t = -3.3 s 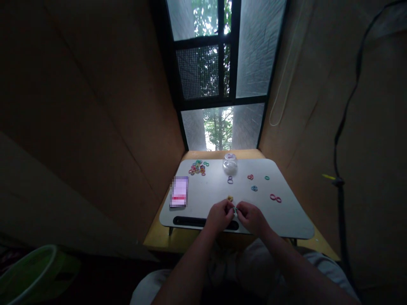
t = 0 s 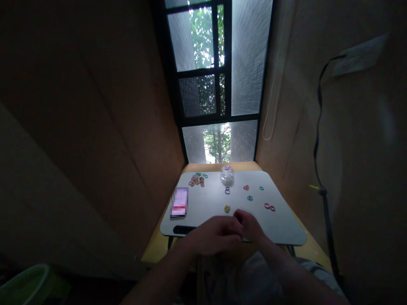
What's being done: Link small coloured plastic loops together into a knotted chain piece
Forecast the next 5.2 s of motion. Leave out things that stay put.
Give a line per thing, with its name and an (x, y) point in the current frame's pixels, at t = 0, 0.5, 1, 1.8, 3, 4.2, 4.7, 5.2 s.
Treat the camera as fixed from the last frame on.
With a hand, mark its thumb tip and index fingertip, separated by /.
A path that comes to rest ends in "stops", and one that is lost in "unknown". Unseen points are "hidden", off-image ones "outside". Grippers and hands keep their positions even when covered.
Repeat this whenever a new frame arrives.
green plastic loop: (232, 219) (232, 219) (232, 221) (246, 199) (231, 219) (263, 189) stops
left hand: (237, 247)/(238, 243) (231, 221)/(232, 219) (228, 219)/(230, 218) (231, 218)/(231, 216) (231, 219)/(231, 219) (229, 221)/(230, 222) (229, 221)/(229, 222) (220, 204)/(220, 203)
right hand: (235, 219)/(236, 223) (235, 219)/(235, 223) (233, 218)/(232, 221) (247, 200)/(247, 202) (233, 219)/(233, 222) (264, 187)/(264, 188) (244, 201)/(249, 206) (237, 213)/(241, 219)

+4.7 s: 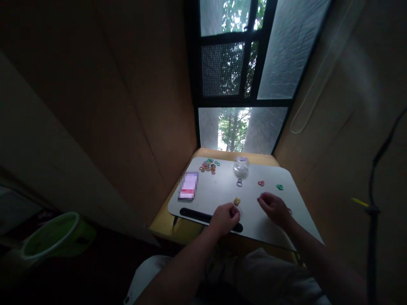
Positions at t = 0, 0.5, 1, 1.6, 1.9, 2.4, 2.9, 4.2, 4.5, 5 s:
pink plastic loop: (213, 172) (213, 172) (213, 172) (212, 171) (216, 181) (223, 202) (239, 208) (240, 212) stops
left hand: (238, 214)/(238, 215) (230, 195)/(231, 194) unknown
right hand: (259, 198)/(263, 204) (247, 207)/(250, 214) (247, 207)/(249, 213) (247, 207)/(249, 213) (247, 207)/(249, 212) (247, 207)/(250, 213) (243, 207)/(245, 215) (240, 213)/(243, 215) stops

